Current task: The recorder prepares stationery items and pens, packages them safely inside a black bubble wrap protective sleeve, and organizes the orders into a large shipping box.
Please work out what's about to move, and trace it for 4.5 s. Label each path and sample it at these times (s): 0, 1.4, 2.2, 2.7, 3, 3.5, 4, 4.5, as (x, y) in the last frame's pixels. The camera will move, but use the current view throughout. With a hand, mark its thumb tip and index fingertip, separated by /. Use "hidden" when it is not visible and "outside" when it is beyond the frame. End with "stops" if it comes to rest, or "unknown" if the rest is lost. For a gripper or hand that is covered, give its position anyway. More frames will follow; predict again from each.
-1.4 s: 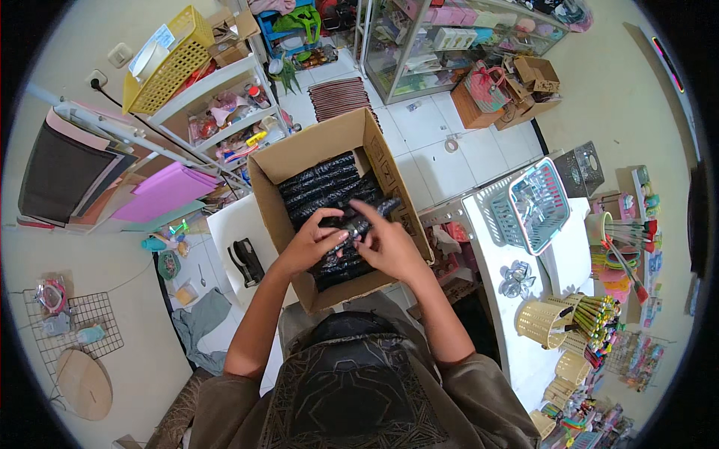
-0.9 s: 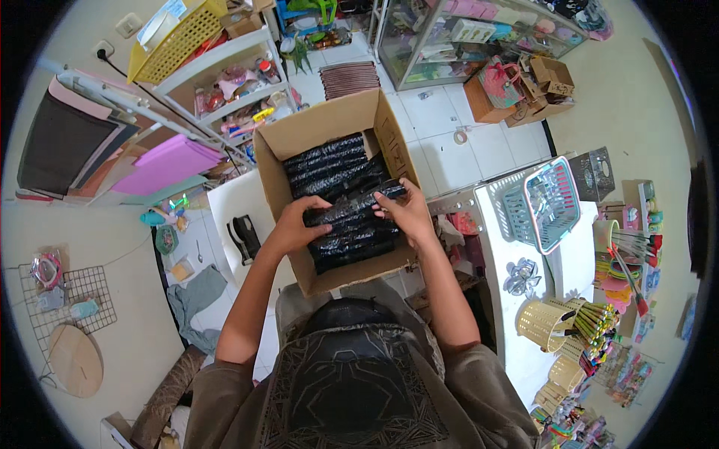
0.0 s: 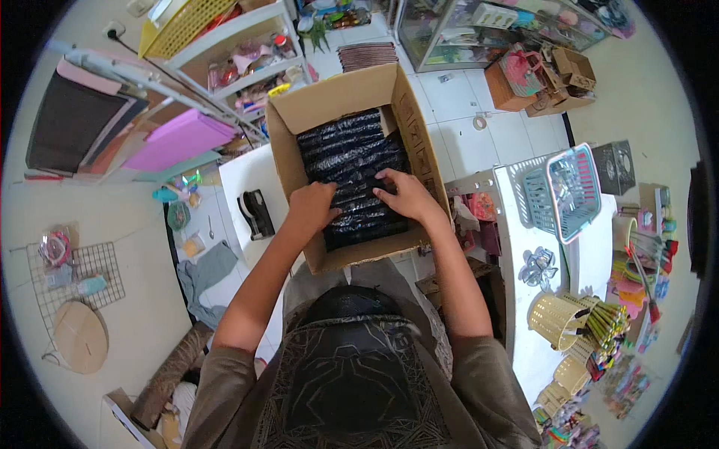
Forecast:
black bubble wrap sheet: hidden hidden (440, 331) (426, 315) (431, 322) (439, 339) (434, 333) (444, 337)
torn cardboard box of bubble wrap: (470, 297) (470, 297) (438, 315) (433, 317) (436, 318) (434, 322) (431, 318) (445, 318)
left hand: (334, 208)/(333, 195) (459, 361)/(486, 357) (412, 334)/(447, 318) (402, 336)/(424, 325) (404, 337)/(426, 325) (403, 334)/(425, 339) (398, 329)/(410, 326) (423, 330)/(428, 324)
right hand: (377, 196)/(380, 180) (460, 376)/(486, 378) (420, 361)/(439, 350) (426, 327)/(439, 316) (426, 337)/(431, 334) (409, 351)/(417, 352) (405, 351)/(412, 344) (427, 350)/(434, 347)

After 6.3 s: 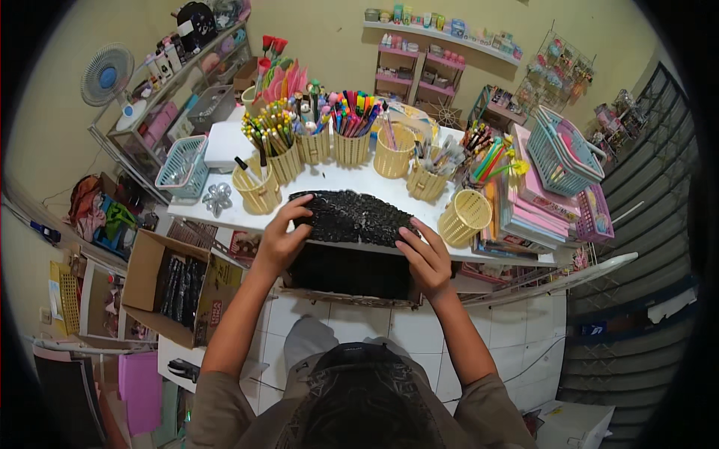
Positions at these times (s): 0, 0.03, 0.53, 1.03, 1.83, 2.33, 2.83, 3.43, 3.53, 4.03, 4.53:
black bubble wrap sheet: (354, 219) (353, 216) (357, 204) (359, 193) (363, 176) stops
pink patterned pen: hidden hidden hidden hidden (432, 163) (447, 164) (407, 184) (354, 218) (354, 218) (360, 211) (358, 208)
left hand: (302, 233)/(301, 234) (303, 230)/(304, 229) (325, 236)/(327, 211) (331, 224)/(336, 211) (422, 191)/(423, 173) (429, 188)/(433, 164) (368, 194)/(376, 181) (321, 226)/(327, 214) (321, 226)/(327, 213) (333, 221)/(335, 205) (419, 185)/(423, 165)
right hand: (407, 251)/(402, 244) (406, 247)/(400, 240) (391, 238)/(391, 228) (384, 233)/(387, 226) (445, 184)/(446, 165) (462, 172)/(465, 157) (440, 194)/(445, 179) (386, 230)/(387, 222) (386, 230)/(386, 222) (394, 229)/(396, 214) (446, 178)/(448, 165)

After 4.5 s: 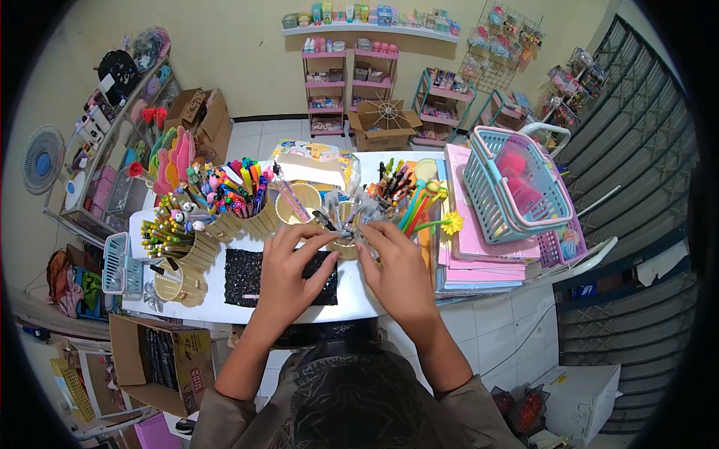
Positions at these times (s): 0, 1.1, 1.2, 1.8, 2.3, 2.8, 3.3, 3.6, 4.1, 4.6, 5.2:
pale green patterned pen: (351, 235) (370, 239) (367, 244) (285, 285) (286, 292) (284, 294) (279, 292) (249, 294) (249, 294) hidden hidden
cream patterned pen: hidden hidden hidden hidden hidden hidden hidden hidden (363, 239) (330, 270) (263, 292)
left hand: (332, 259)/(332, 237) (345, 245)/(351, 227) (332, 250)/(338, 232) (258, 294)/(262, 279) (260, 301)/(264, 288) (262, 305)/(264, 293) (300, 293)/(299, 280) (334, 269)/(338, 248) (349, 257)/(353, 228) (309, 270)/(313, 252) (256, 302)/(257, 291)
right hand: (361, 247)/(362, 229) (396, 252)/(397, 235) (399, 258)/(401, 239) (318, 288)/(316, 280) (318, 294)/(315, 286) (312, 303)/(311, 293) (333, 298)/(335, 287) (363, 264)/(367, 245) (378, 255)/(378, 237) (385, 281)/(386, 265) (314, 301)/(313, 291)

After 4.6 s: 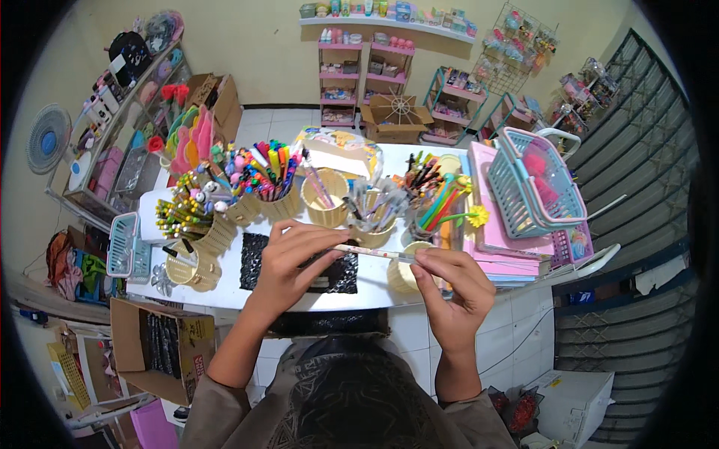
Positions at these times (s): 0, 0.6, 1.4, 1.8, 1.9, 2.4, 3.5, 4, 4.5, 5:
cream patterned pen: (374, 253) (287, 277) (292, 277) (303, 275) (304, 274) (282, 275) stops
light blue patterned pen: hidden hidden hidden hidden hidden (390, 210) (391, 228) (301, 272) stops
left hand: (337, 255)/(343, 238) (274, 287)/(275, 276) (277, 290)/(276, 278) (305, 279)/(302, 267) (321, 273)/(317, 260) (378, 228)/(376, 204) (353, 236)/(360, 219) (279, 283)/(280, 269) (285, 291)/(286, 275) (282, 289)/(287, 276)
right hand: (415, 268)/(419, 252) (335, 288)/(335, 278) (336, 290)/(335, 279) (359, 293)/(358, 280) (370, 293)/(370, 280) (395, 226)/(402, 207) (416, 238)/(430, 216) (338, 277)/(334, 267) (330, 286)/(329, 274) (325, 290)/(323, 279)

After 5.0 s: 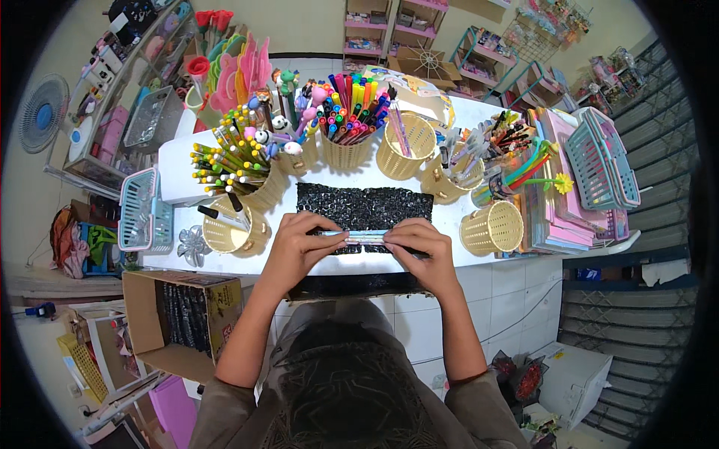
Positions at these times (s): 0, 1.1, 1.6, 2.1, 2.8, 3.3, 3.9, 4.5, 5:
left hand: (338, 250)/(345, 235) (340, 250)/(344, 236) (340, 241)/(341, 231) (340, 231)/(337, 229) (340, 223)/(334, 224) (347, 222)/(339, 212) (347, 238)/(341, 224) (347, 229)/(338, 220) (346, 225)/(332, 219)
right hand: (389, 249)/(388, 238) (379, 242)/(384, 238) (384, 246)/(382, 231) (383, 237)/(380, 225) (387, 231)/(377, 215) (387, 226)/(379, 214) (385, 234)/(382, 211) (383, 230)/(380, 203) (392, 225)/(386, 208)

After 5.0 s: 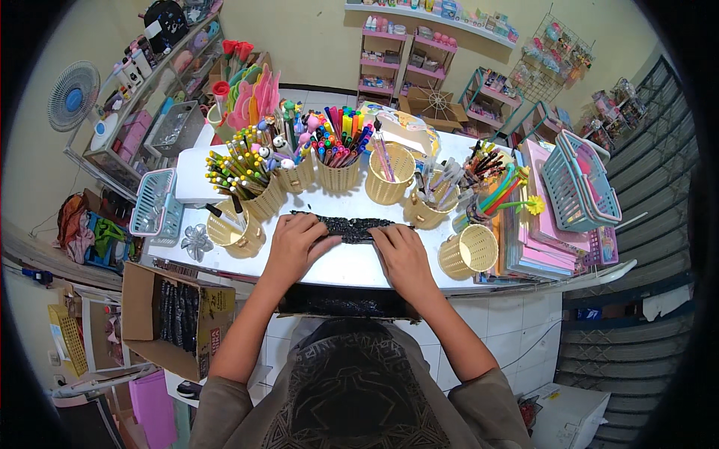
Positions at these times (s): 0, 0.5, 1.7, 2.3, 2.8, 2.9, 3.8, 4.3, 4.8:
black bubble wrap sheet: (351, 230) (348, 233) (352, 231) (347, 249) (286, 280) (262, 292) (192, 409) (195, 411) (203, 401)
left hand: (335, 242)/(322, 236) (327, 242)/(320, 237) (338, 242)/(332, 228) (330, 264)/(335, 237) (279, 300)/(277, 278) (257, 312)/(252, 290) (209, 422)/(193, 417) (209, 419)/(195, 416) (213, 409)/(203, 405)
right hand: (378, 247)/(373, 230) (381, 244)/(373, 228) (371, 244)/(368, 226) (361, 262)/(355, 235) (301, 289)/(283, 265) (280, 295)/(258, 271) (200, 415)/(202, 411) (206, 413)/(207, 412) (212, 403)/(211, 402)

